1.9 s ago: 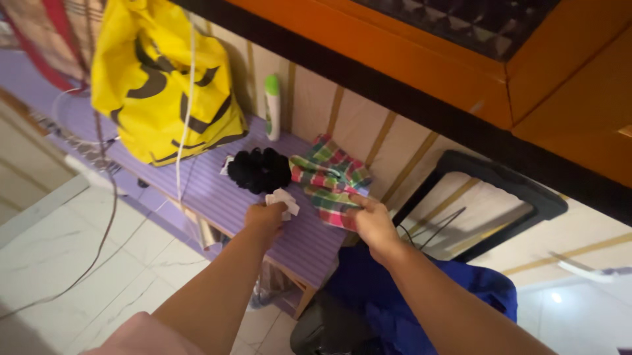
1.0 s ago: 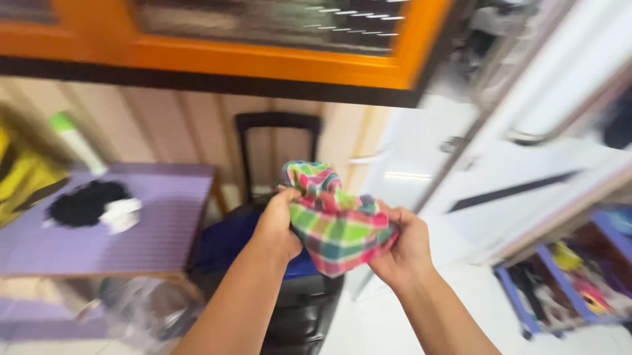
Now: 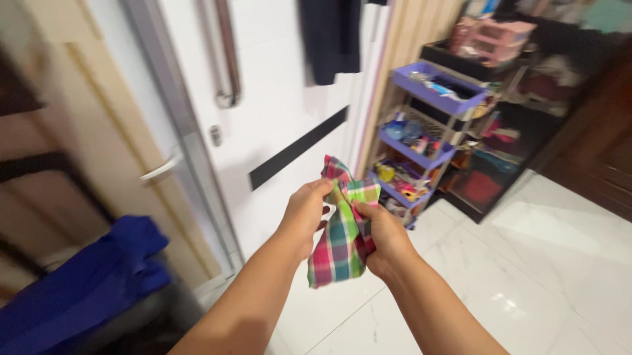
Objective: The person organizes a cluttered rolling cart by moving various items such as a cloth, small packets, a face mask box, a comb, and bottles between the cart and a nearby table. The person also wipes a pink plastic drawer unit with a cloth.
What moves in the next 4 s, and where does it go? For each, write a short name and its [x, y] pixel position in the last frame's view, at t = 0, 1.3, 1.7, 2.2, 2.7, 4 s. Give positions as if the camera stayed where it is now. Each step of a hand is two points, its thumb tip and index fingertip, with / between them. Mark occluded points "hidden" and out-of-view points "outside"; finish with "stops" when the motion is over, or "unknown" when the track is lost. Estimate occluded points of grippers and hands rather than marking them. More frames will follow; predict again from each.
plaid cloth: [341, 227] outside outside outside [117, 311] [494, 187]
purple SIM card packet: outside outside outside outside [33, 255] [504, 141]
left hand: [331, 184]/[336, 184] outside outside outside outside [501, 139]/[499, 142]
right hand: [357, 203]/[353, 203] outside outside outside [112, 279]/[118, 258] [522, 160]/[516, 156]

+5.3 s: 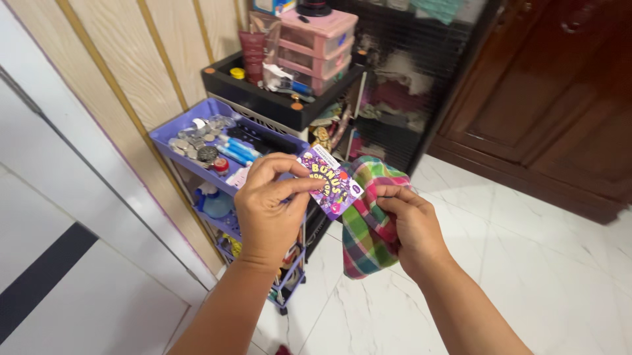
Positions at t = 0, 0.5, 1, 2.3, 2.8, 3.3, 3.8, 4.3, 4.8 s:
plaid cloth: [373, 219] [301, 124] [257, 120] stops
purple SIM card packet: [329, 181] [237, 76] [244, 50] [377, 75] [416, 82] [413, 42] [374, 45] [394, 31] [394, 31]
small plastic drawer with pink handle: [336, 61] [336, 61] [336, 61] [348, 56] [380, 55] [385, 57] [385, 57] [385, 57] [373, 53]
left hand: [310, 187]/[318, 180] [219, 100]/[223, 85] [226, 77]/[231, 62] [355, 87]/[335, 56] [351, 89]/[337, 63] [352, 92]/[337, 70] [353, 93]/[337, 71] [355, 92]/[338, 70] [359, 92]/[330, 62]
right hand: [383, 200]/[375, 195] [307, 115]/[308, 99] [266, 81]/[258, 85] [359, 70]/[348, 56] [397, 82]/[387, 75] [404, 48]/[396, 49] [358, 48]/[352, 51] [396, 50]/[398, 61] [376, 67]/[374, 68]

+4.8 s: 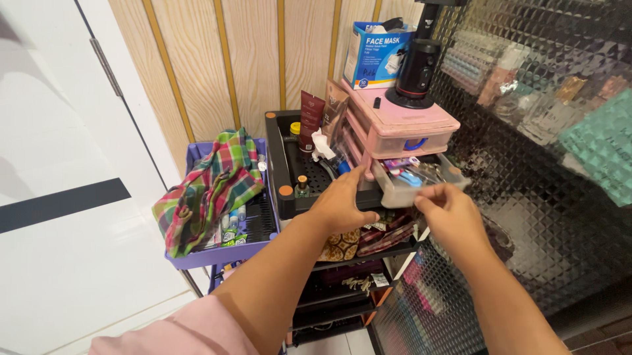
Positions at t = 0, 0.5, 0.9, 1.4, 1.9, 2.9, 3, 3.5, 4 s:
plaid cloth: [208, 191] [208, 191] [208, 191] [208, 191] [208, 191] [208, 191] [208, 191] [206, 180] [195, 141]
small plastic drawer with pink handle: [419, 180] [401, 169] [405, 163] stops
crumpled white tissue: [321, 146] [321, 146] [327, 145] [340, 135] [361, 203] [323, 243] [306, 240] [251, 216] [252, 224]
left hand: [375, 219]/[360, 164] [370, 222]/[357, 162] [312, 186]/[321, 171] [270, 153]/[272, 138] [337, 201]/[349, 198] [315, 253]/[318, 225] [294, 247]/[300, 229] [188, 220]/[145, 188] [157, 122]/[165, 116]
right hand: [421, 200]/[426, 199] [384, 190]/[395, 170] [335, 170]/[329, 152] [344, 137]/[342, 129] [343, 219]/[346, 196] [318, 250]/[317, 242] [300, 249]/[301, 244] [235, 213]/[227, 210] [186, 184]/[211, 148]

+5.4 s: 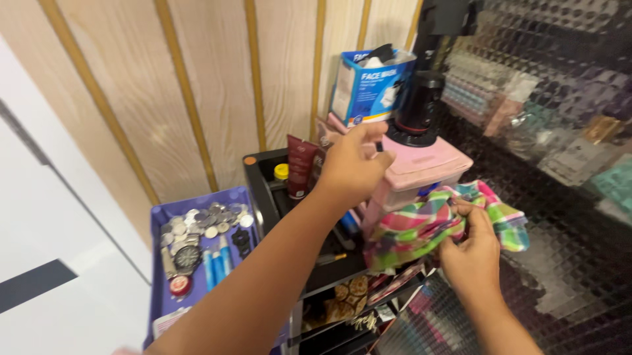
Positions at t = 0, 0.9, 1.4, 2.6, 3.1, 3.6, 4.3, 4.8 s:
plaid cloth: [439, 223] [452, 196] [435, 160] [469, 126] [459, 140] [443, 142] stops
black phone holder stand: [421, 102] [433, 67] [248, 148] [221, 258] stops
maroon cosmetic tube: [300, 167] [300, 167] [300, 167] [300, 167] [306, 156] [248, 136] [145, 199] [144, 203]
rose-beige cosmetic tube: [324, 148] [324, 148] [324, 148] [324, 148] [324, 148] [324, 156] [315, 149] [209, 188]
left hand: [391, 156]/[381, 129] [476, 82]/[431, 67] [281, 157]/[255, 149] [288, 186]/[260, 159] [318, 175]/[292, 154] [265, 139]/[237, 127] [153, 196]/[132, 187] [153, 206]/[127, 192]
right hand: [438, 228]/[449, 210] [493, 199]/[510, 182] [465, 188]/[494, 168] [489, 159]/[517, 130] [468, 150]/[450, 121] [338, 129]/[333, 110] [319, 123]/[322, 121] [228, 160]/[230, 167]

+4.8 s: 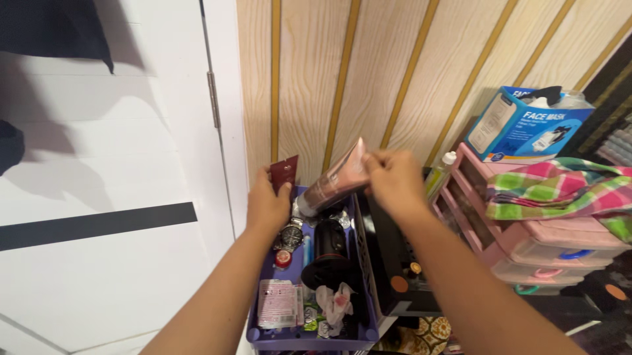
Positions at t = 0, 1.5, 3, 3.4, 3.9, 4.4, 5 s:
plaid cloth: [563, 192] outside outside stops
maroon cosmetic tube: [283, 177] [336, 201] stops
rose-beige cosmetic tube: [336, 180] [362, 210] stops
blue face mask box: [530, 125] [530, 125] [488, 88] [302, 243] [298, 252] stops
small black stick: [530, 180] [530, 180] [286, 208] [231, 237] [293, 272] [346, 302] hidden
left hand: [288, 182]/[272, 165] [517, 175]/[517, 161] [278, 216]/[286, 221] [226, 246]/[235, 246] [325, 286]/[317, 279] [335, 299]/[333, 300] [330, 296]/[326, 288]
right hand: [367, 159]/[364, 166] outside [506, 117]/[526, 102] [327, 271]/[327, 248] [439, 279]/[431, 264] [486, 304]/[476, 291] [475, 301]/[464, 291]

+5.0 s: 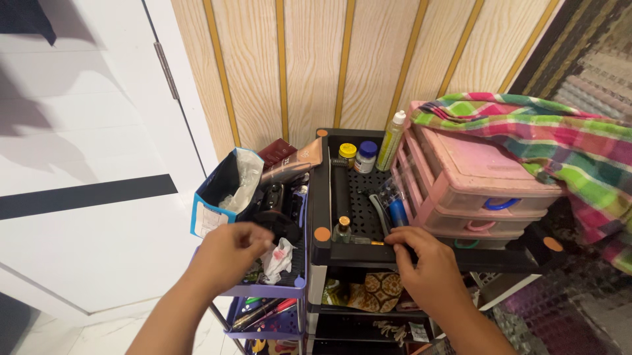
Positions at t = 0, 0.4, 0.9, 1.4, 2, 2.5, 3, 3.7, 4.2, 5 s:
small glass bottle with gold cap: [343, 230] [343, 230] [329, 217] [314, 203] [212, 270] [200, 276] [192, 279] [192, 279] [192, 279] hidden
small glass bottle with gold cap: [366, 241] hidden hidden hidden [261, 241] [218, 278] [214, 281] [214, 281] [214, 281] hidden
cream comb: hidden hidden hidden hidden hidden hidden hidden [330, 194] [335, 201] [251, 228]
black cylindrical handle: [341, 189] [341, 189] [341, 189] [341, 189] [341, 189] [341, 189] [341, 189] hidden hidden [319, 192]
left hand: [265, 246]/[265, 240] [331, 228]/[332, 214] [348, 221]/[344, 207] [313, 194]/[312, 174] [213, 271]/[221, 255] [209, 278]/[213, 255] [301, 250]/[307, 234] [319, 235]/[327, 226] [319, 236]/[328, 225] [223, 265]/[242, 254]
right hand: [397, 247]/[390, 238] [346, 241]/[355, 213] [343, 227]/[352, 230] [357, 243]/[356, 231] [268, 248]/[268, 232] [240, 270]/[224, 259] [340, 210]/[349, 200] [335, 200]/[334, 204] [340, 207]/[339, 209] [326, 208]/[327, 195]

